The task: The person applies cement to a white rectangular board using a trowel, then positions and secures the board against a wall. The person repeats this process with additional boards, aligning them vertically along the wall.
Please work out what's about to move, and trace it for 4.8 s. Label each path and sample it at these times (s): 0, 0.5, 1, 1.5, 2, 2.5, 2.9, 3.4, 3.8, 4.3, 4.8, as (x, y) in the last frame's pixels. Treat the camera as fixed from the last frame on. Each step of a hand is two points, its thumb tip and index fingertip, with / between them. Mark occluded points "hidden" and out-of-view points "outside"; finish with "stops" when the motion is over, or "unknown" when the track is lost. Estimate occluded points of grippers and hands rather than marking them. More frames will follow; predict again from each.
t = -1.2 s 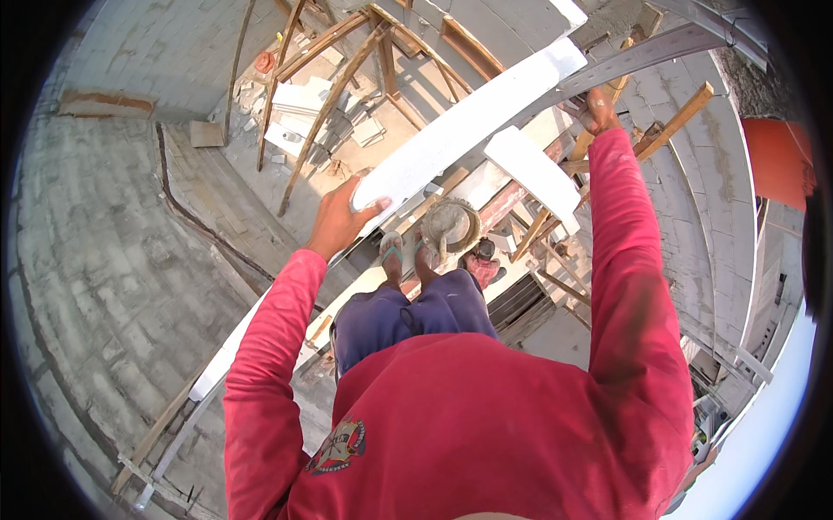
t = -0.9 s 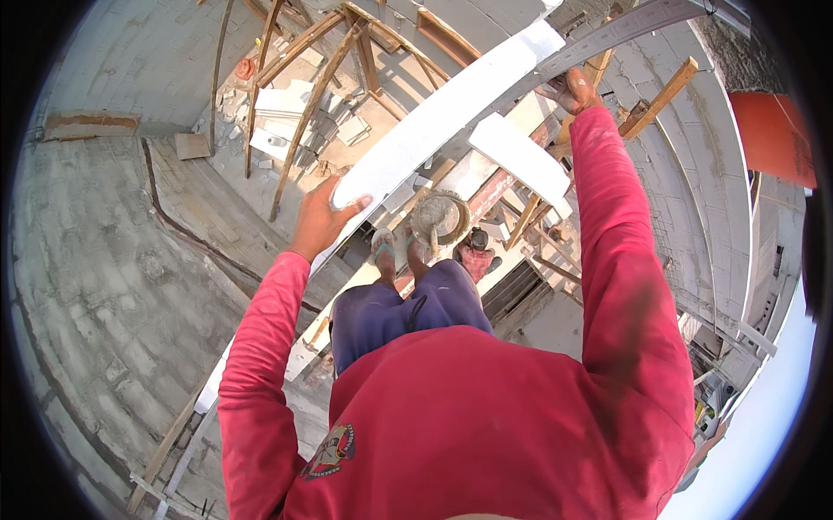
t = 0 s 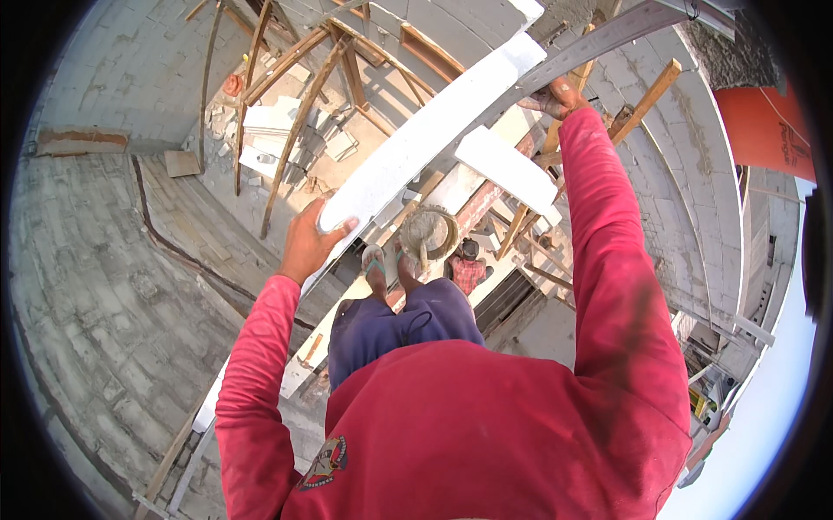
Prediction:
left hand: (354, 222)/(335, 204) (352, 223)/(326, 203) (352, 224)/(333, 204) (355, 222)/(334, 202) (351, 245)/(327, 203) (349, 248)/(323, 205) (340, 259)/(308, 211) (315, 333)/(296, 313) (292, 323)/(277, 302) (220, 447)/(221, 444) (203, 454)/(201, 456)
right hand: (535, 64)/(524, 68) (534, 63)/(523, 65) (535, 69)/(523, 69) (538, 71)/(527, 69) (546, 74)/(533, 70) (544, 72)/(530, 70) (547, 77)/(535, 75) (539, 158)/(531, 157) (505, 189)/(501, 180) (413, 274)/(418, 267) (394, 308)/(406, 300)

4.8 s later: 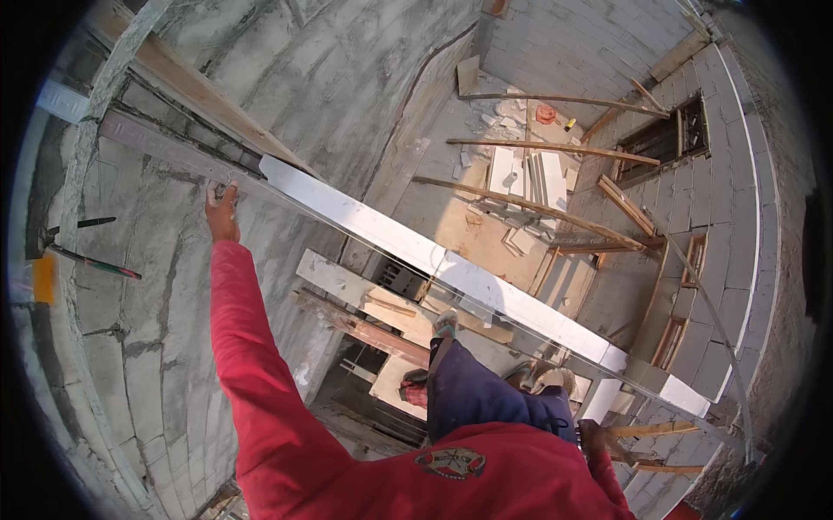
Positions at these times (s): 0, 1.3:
right hand: (581, 422)/(577, 423) (559, 409)/(560, 405)

